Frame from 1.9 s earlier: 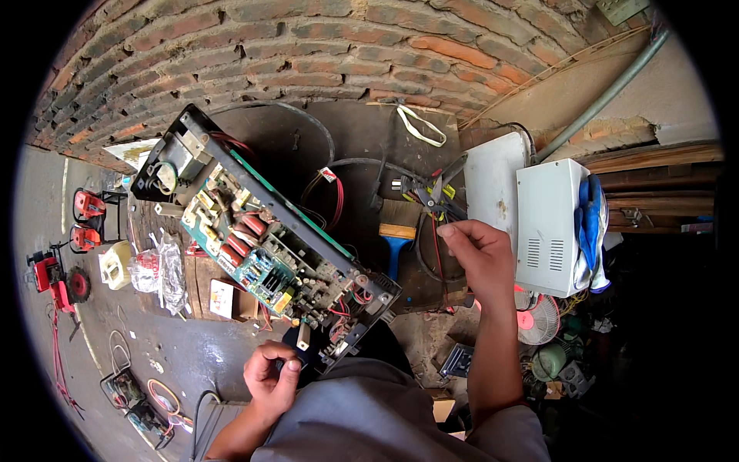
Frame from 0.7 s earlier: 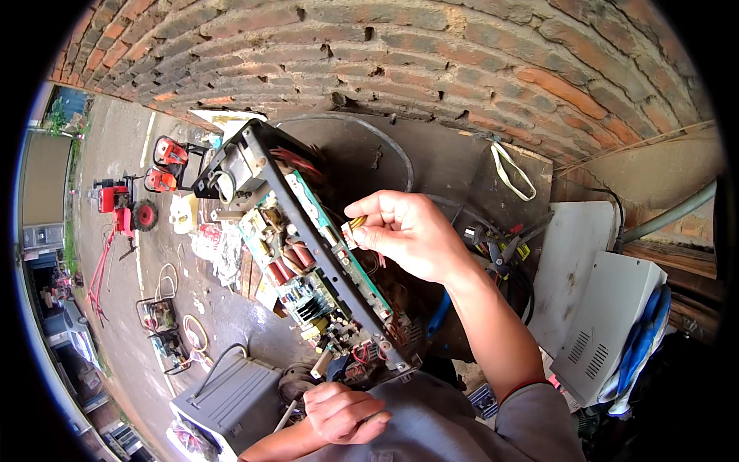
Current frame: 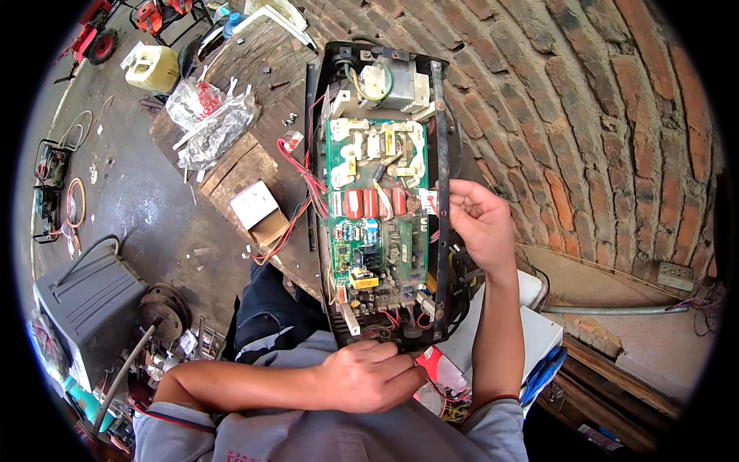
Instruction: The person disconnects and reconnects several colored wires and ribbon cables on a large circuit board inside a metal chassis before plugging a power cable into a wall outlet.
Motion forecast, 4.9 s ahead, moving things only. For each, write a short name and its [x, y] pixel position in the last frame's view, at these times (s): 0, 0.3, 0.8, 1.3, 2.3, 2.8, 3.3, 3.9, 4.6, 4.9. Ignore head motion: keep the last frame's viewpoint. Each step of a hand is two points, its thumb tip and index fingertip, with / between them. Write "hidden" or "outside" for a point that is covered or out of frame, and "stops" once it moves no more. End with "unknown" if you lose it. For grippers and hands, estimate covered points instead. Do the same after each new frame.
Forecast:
red and yellow wire bundle with white connector: [430, 202] [430, 200] [429, 200] [428, 200] [411, 196] [380, 197] [390, 207] [424, 203] stops
left hand: [408, 381]/[418, 374] [407, 380]/[417, 374] [407, 379]/[415, 372] [409, 374]/[420, 368] [398, 361]/[409, 358] [384, 364]/[396, 362] [382, 366]/[396, 365] [390, 366]/[405, 359] [405, 372]/[412, 367] [400, 372]/[416, 362]
right hand: [446, 202]/[437, 186] [443, 200]/[436, 183] [435, 203]/[432, 180] [435, 212]/[429, 185] [438, 199]/[439, 169] [419, 220]/[411, 216] [407, 255]/[409, 247] [424, 227]/[430, 220] [435, 226]/[437, 218] [432, 225]/[433, 219]

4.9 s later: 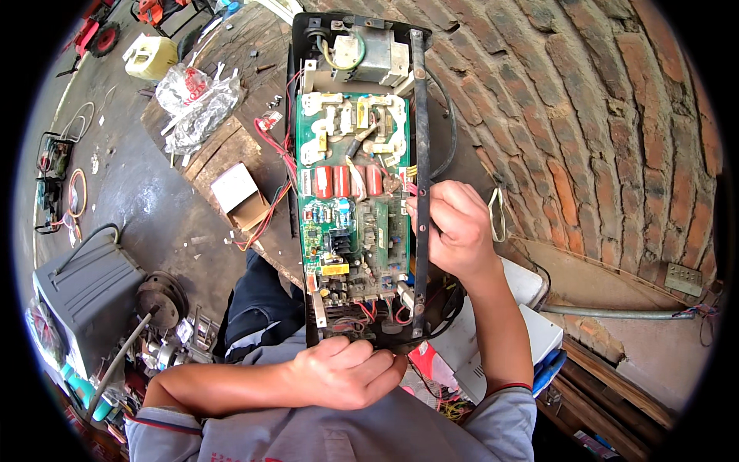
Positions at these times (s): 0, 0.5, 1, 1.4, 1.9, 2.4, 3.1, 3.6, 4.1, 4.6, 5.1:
red and yellow wire bundle with white connector: [410, 184] [416, 179] [412, 188] [408, 196] [408, 196] [421, 204] stops
left hand: [377, 372]/[395, 362] [376, 361]/[395, 355] [359, 360]/[375, 354] [322, 374]/[330, 364] [339, 382]/[348, 370] [348, 368]/[355, 354] [368, 367]/[374, 351] [379, 375]/[394, 365] [381, 389]/[397, 374] [334, 317]/[362, 297] [395, 333]/[390, 320]
right hand: [417, 211]/[418, 204] [408, 203]/[416, 210] [395, 196]/[387, 212] [451, 246]/[449, 242] [409, 254]/[413, 241] [403, 232]/[400, 234] [391, 314]/[383, 309] [406, 316]/[407, 300] [411, 314]/[412, 308] [414, 309]/[406, 302] [425, 308]/[418, 301]

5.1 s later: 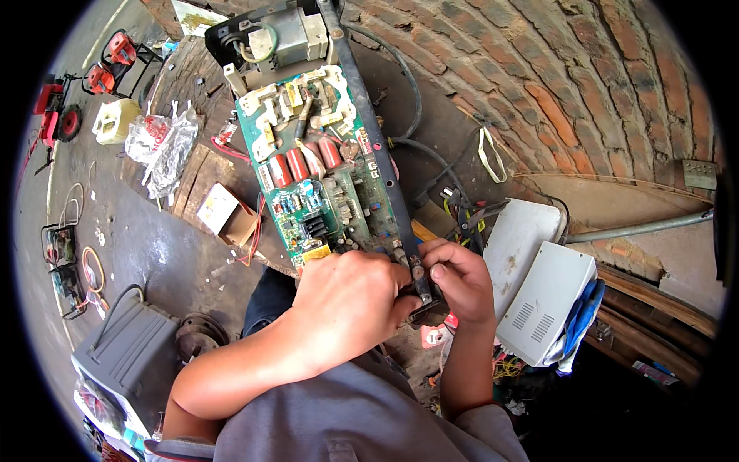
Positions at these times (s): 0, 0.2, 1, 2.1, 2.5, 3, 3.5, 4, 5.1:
left hand: [404, 305]/[396, 292] [390, 292]/[385, 285] [360, 270]/[356, 263] [339, 270]/[337, 252] [339, 271]/[343, 254] [344, 273]/[358, 249] [348, 267]/[357, 246] [348, 262]/[355, 242] [248, 332]/[254, 320]
right hand: [434, 270]/[424, 265] [428, 265]/[419, 261] [416, 269]/[408, 270] [418, 280]/[414, 277] [414, 282]/[411, 277] [406, 281]/[404, 278] [404, 277]/[402, 276] [398, 271]/[394, 270] [447, 303]/[411, 296]

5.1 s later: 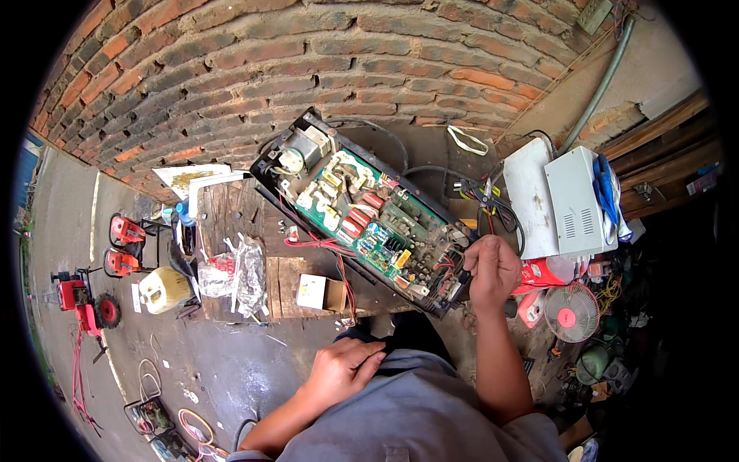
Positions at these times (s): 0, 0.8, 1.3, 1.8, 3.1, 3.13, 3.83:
left hand: [381, 357]/[381, 346] [370, 251]/[382, 201] [394, 271]/[412, 216] [405, 282]/[430, 225] [333, 322]/[343, 289] [334, 323]/[343, 290] [355, 324]/[363, 294]
right hand: [491, 238]/[470, 253] [520, 258]/[493, 273] [516, 289]/[497, 304] [512, 297]/[493, 311] [449, 298]/[450, 278] [449, 300]/[450, 279] [444, 311]/[438, 286]

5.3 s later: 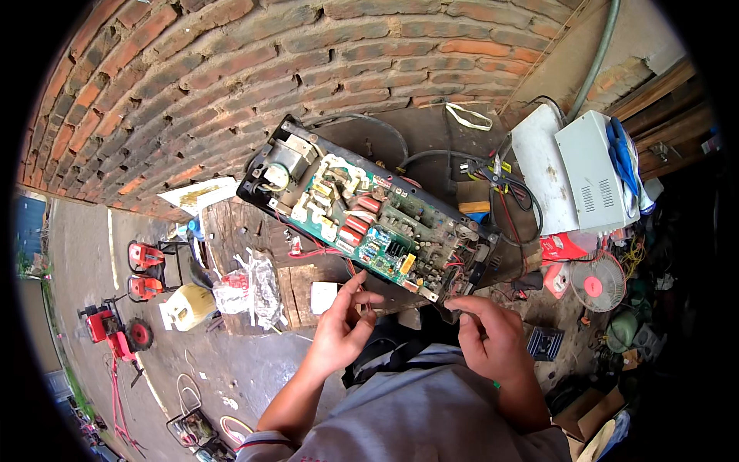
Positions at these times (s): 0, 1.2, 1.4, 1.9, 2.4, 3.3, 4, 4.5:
red, orange and black wires with two small white plugs: [352, 271] [352, 271] [352, 271] [352, 271] [368, 294] [377, 308] [392, 295] [417, 277]
left hand: [367, 318]/[361, 275] [357, 308]/[338, 262] [316, 299]/[299, 269] [304, 283]/[297, 266] [310, 267]/[304, 248] [386, 331]/[387, 303] [410, 303]/[409, 292] [410, 285]/[414, 269]
right hand: [465, 318]/[458, 302] [477, 314]/[468, 306] [482, 312]/[473, 305] [453, 340]/[447, 334] [361, 320]/[370, 329] [403, 301]/[388, 318] [424, 301]/[413, 288] [432, 283]/[433, 275]

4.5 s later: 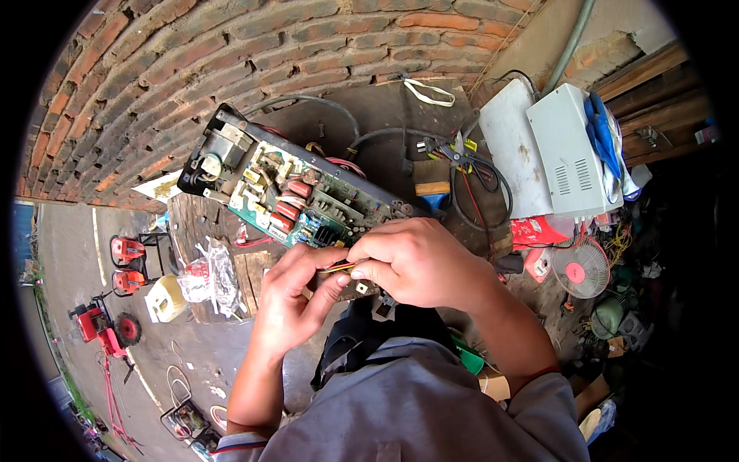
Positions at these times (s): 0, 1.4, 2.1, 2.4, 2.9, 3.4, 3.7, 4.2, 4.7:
red, orange and black wires with two small white plugs: [337, 267] [349, 284] [350, 287] [362, 278] [363, 276] [343, 283] [326, 270] [369, 271] [357, 266]
left hand: [340, 274]/[343, 257] [359, 283]/[359, 272] [358, 284]/[359, 271] [360, 282]/[362, 268] [364, 278]/[367, 268] [340, 286]/[348, 267] [323, 275]/[327, 252] [365, 275]/[365, 267] [361, 270]/[355, 267]
right hand: [361, 273]/[364, 264] [429, 216]/[428, 216] [425, 213]/[425, 213] [423, 211]/[421, 209] [420, 206]/[420, 204] [422, 208]/[420, 207] [422, 208]/[420, 207] [416, 206]/[416, 203] [414, 201]/[415, 201]

